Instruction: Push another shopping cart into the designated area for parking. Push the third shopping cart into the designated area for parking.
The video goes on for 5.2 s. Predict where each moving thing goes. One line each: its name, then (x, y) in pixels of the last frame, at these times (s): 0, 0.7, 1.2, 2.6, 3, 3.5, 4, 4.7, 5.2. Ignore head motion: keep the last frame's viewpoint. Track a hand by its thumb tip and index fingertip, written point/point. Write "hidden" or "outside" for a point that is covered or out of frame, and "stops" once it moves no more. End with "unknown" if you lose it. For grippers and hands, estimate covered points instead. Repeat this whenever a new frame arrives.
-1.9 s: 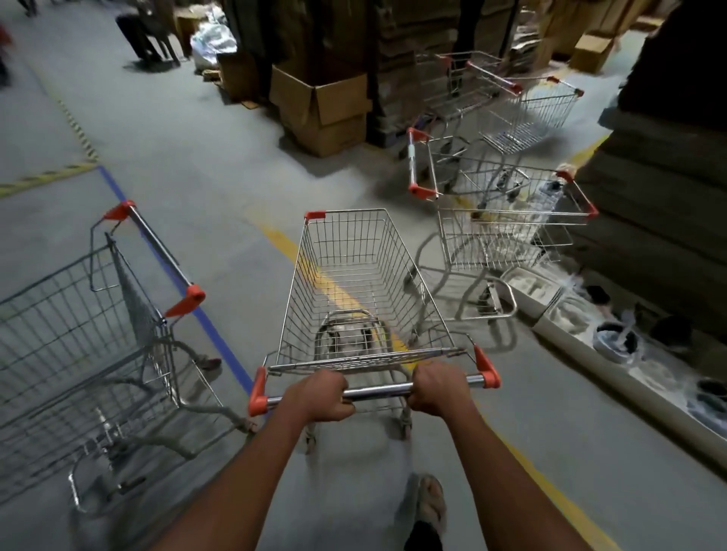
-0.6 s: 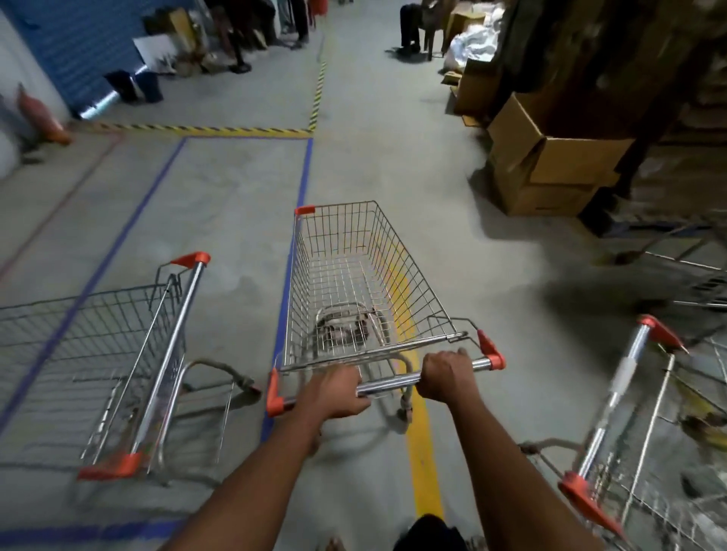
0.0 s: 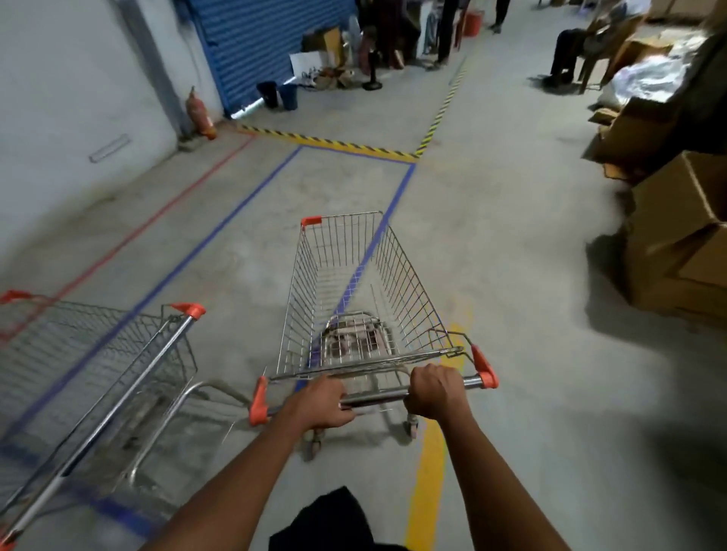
wire shopping cart with one red front corner: (356, 307) (310, 267) (277, 260) (207, 263) (207, 263) (211, 259) (228, 256) hidden hidden
left hand: (352, 412)/(335, 409) (374, 301)/(361, 309) (359, 263)/(348, 272) (262, 261)/(257, 267) (261, 262)/(256, 268) (267, 250)/(256, 249) (271, 251)/(259, 254) (410, 500)/(407, 513) outside
right hand: (412, 391)/(418, 383) (401, 272)/(404, 268) (375, 238)/(374, 234) (285, 223)/(291, 217) (285, 226)/(291, 221) (281, 218)/(286, 218) (264, 243)/(259, 246) (362, 471)/(358, 475) outside

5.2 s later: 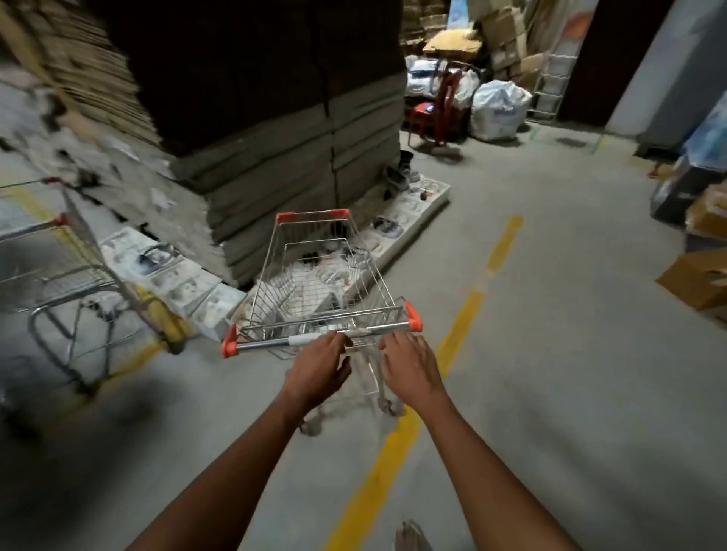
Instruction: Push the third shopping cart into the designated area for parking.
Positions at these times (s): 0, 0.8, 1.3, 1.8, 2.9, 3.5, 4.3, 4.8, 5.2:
wire shopping cart with white handle label: (320, 295) (319, 271) (296, 277) (257, 314) (96, 385) (211, 332) (306, 288) (365, 297) (402, 307)
left hand: (348, 361)/(348, 349) (310, 345)/(300, 343) (293, 358)/(286, 355) (240, 400)/(233, 394) (80, 487)/(88, 474) (160, 399)/(166, 389) (242, 321)/(249, 319) (298, 296)/(306, 289) (342, 282)/(350, 276)
right hand: (386, 359)/(386, 352) (337, 340)/(350, 335) (330, 353)/(344, 349) (282, 404)/(297, 402) (118, 515)/(143, 510) (173, 444)/(178, 451) (227, 362)/(230, 363) (278, 326)/(275, 328) (313, 307)/(309, 307)

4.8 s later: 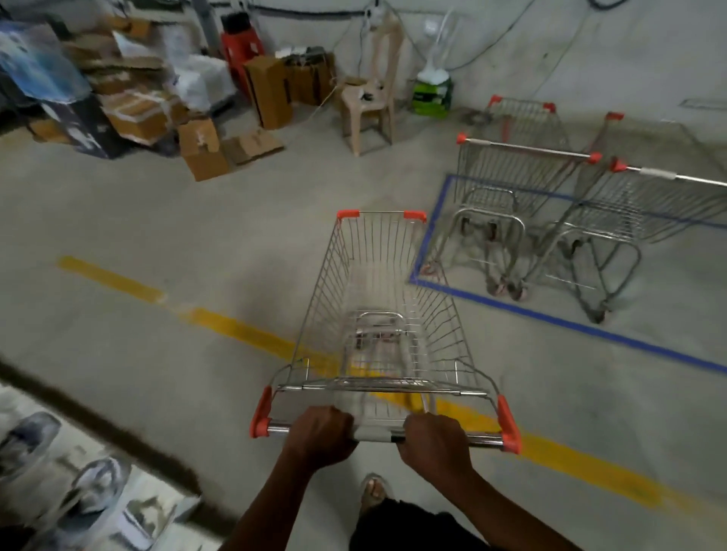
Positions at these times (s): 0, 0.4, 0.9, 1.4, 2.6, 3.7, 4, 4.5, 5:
wire shopping cart with white handle label: (381, 318) (386, 285) (383, 271) (412, 282) (523, 285) outside outside outside outside
left hand: (350, 450)/(334, 440) (319, 384)/(309, 373) (295, 328)/(292, 319) (304, 293)/(311, 286) (427, 270)/(437, 269) (637, 361)/(635, 351) outside/(716, 370) outside outside
right hand: (411, 458)/(424, 453) (366, 416)/(376, 415) (311, 365)/(322, 367) (326, 315)/(328, 327) (419, 298)/(415, 313) (652, 403)/(682, 425) outside outside outside

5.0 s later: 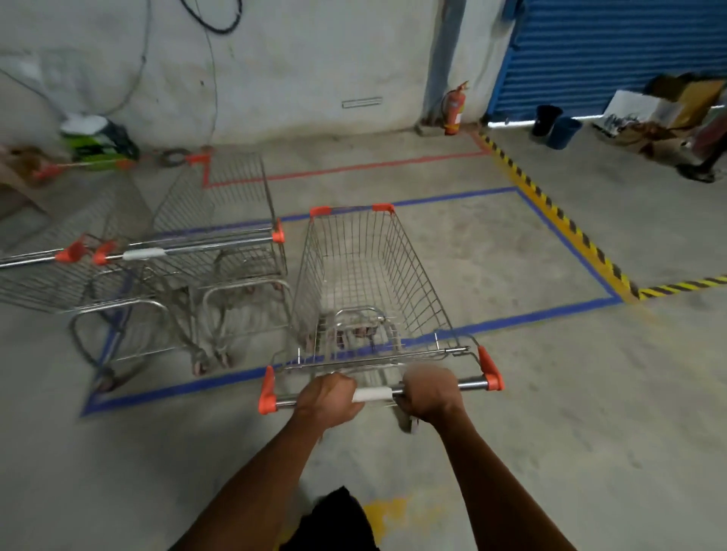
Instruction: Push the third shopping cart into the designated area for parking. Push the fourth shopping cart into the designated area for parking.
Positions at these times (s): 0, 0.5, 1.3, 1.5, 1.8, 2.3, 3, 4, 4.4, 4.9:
wire shopping cart with white handle label: (361, 298) (370, 234) (368, 169) (368, 162) (366, 156) (358, 155) (359, 156) (376, 179) hidden hidden
left hand: (363, 400)/(350, 391) (377, 322)/(364, 317) (369, 250)/(359, 250) (367, 242)/(356, 243) (359, 236)/(349, 237) (351, 235)/(342, 235) (349, 237)/(343, 235) (248, 311)/(240, 307) outside unknown
right hand: (395, 389)/(411, 382) (405, 311)/(416, 305) (391, 243)/(401, 240) (388, 234)/(396, 232) (382, 229)/(390, 228) (375, 228)/(385, 228) (373, 228)/(386, 230) (261, 265)/(268, 266) outside unknown

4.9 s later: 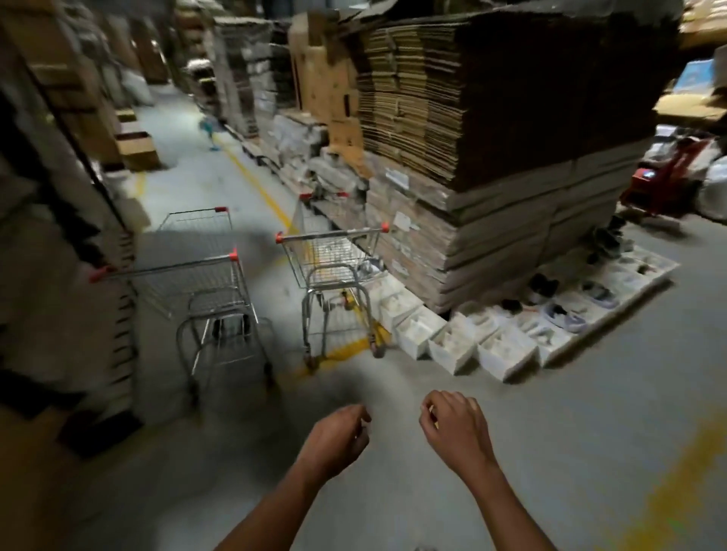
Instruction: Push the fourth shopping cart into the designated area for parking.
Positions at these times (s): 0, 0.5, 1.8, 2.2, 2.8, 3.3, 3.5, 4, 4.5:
wire shopping cart with dark chrome handle: (333, 259) (333, 259) (324, 255) (322, 257) (340, 268) (351, 290) (361, 302) (386, 341) (427, 383)
left hand: (365, 430)/(368, 422) (364, 299)/(364, 294) (325, 242)/(320, 241) (332, 241)/(328, 242) (372, 258)/(367, 261) (429, 276)/(422, 280) (460, 289)/(455, 294) (536, 318)/(532, 327) (612, 325)/(608, 334)
right hand: (428, 411)/(431, 416) (392, 277)/(396, 277) (353, 234)/(359, 235) (362, 234)/(366, 235) (401, 249)/(408, 247) (453, 268)/(455, 267) (481, 275)/(479, 274) (536, 292)/(532, 287) (579, 296)/(566, 292)

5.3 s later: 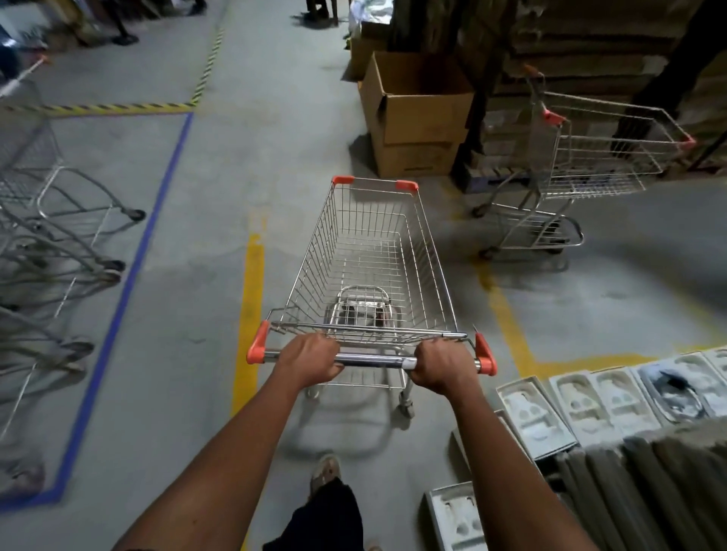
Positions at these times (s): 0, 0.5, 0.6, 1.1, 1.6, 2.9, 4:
wire shopping cart with dark chrome handle: (369, 273) (355, 203) (351, 192) (342, 142) (333, 101) (264, 37) (179, 23)
left hand: (342, 362)/(332, 352) (346, 278)/(334, 277) (346, 263)/(334, 263) (342, 200)/(334, 202) (334, 150)/(327, 153) (290, 67)/(285, 73) (220, 44)/(216, 50)
right hand: (408, 365)/(428, 364) (400, 272)/(418, 271) (397, 257)/(414, 257) (385, 193)/(399, 194) (369, 141)/(381, 141) (305, 56)/(309, 57) (225, 32)/(227, 34)

